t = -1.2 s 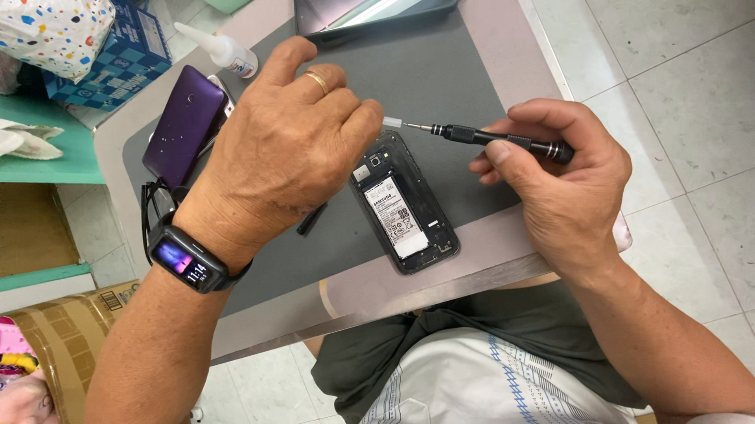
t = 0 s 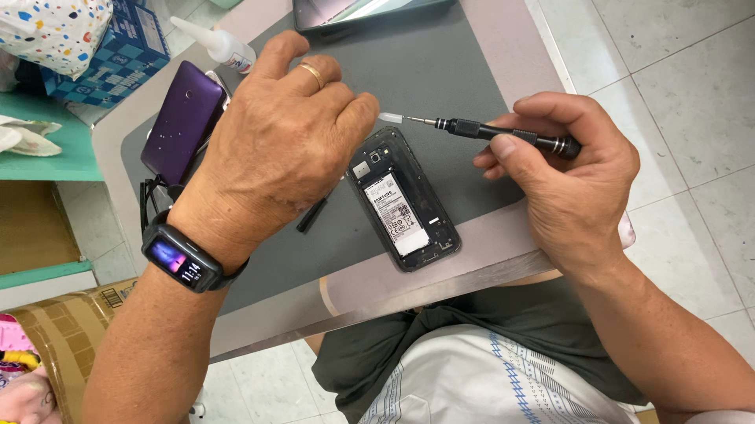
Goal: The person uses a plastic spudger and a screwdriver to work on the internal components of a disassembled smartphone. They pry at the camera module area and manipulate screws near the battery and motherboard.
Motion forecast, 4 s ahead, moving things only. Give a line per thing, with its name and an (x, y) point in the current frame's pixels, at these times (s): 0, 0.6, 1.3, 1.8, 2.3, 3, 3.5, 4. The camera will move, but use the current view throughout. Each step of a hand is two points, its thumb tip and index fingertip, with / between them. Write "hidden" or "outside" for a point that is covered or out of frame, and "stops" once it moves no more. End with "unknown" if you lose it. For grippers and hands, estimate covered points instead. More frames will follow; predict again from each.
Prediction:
black precision screwdriver with silver rings: (493, 132) (492, 135) (495, 143) (494, 144) (487, 152) (486, 158) (493, 153) (500, 153)
translucent plastic applicator tip with thin tube: (388, 117) (389, 114) (381, 120) (364, 116) (373, 132) (373, 136) (332, 125) (313, 129)
left hand: (335, 83)/(342, 125) (337, 80)/(343, 124) (369, 100)/(357, 110) (333, 82)/(334, 108) (341, 94)/(345, 118) (345, 111)/(347, 115) (302, 87)/(289, 126) (291, 113)/(267, 144)
right hand: (500, 138)/(516, 112) (498, 140)/(516, 114) (502, 145)/(522, 117) (503, 147)/(523, 117) (496, 153)/(516, 120) (495, 158)/(518, 123) (504, 155)/(525, 118) (513, 155)/(530, 120)

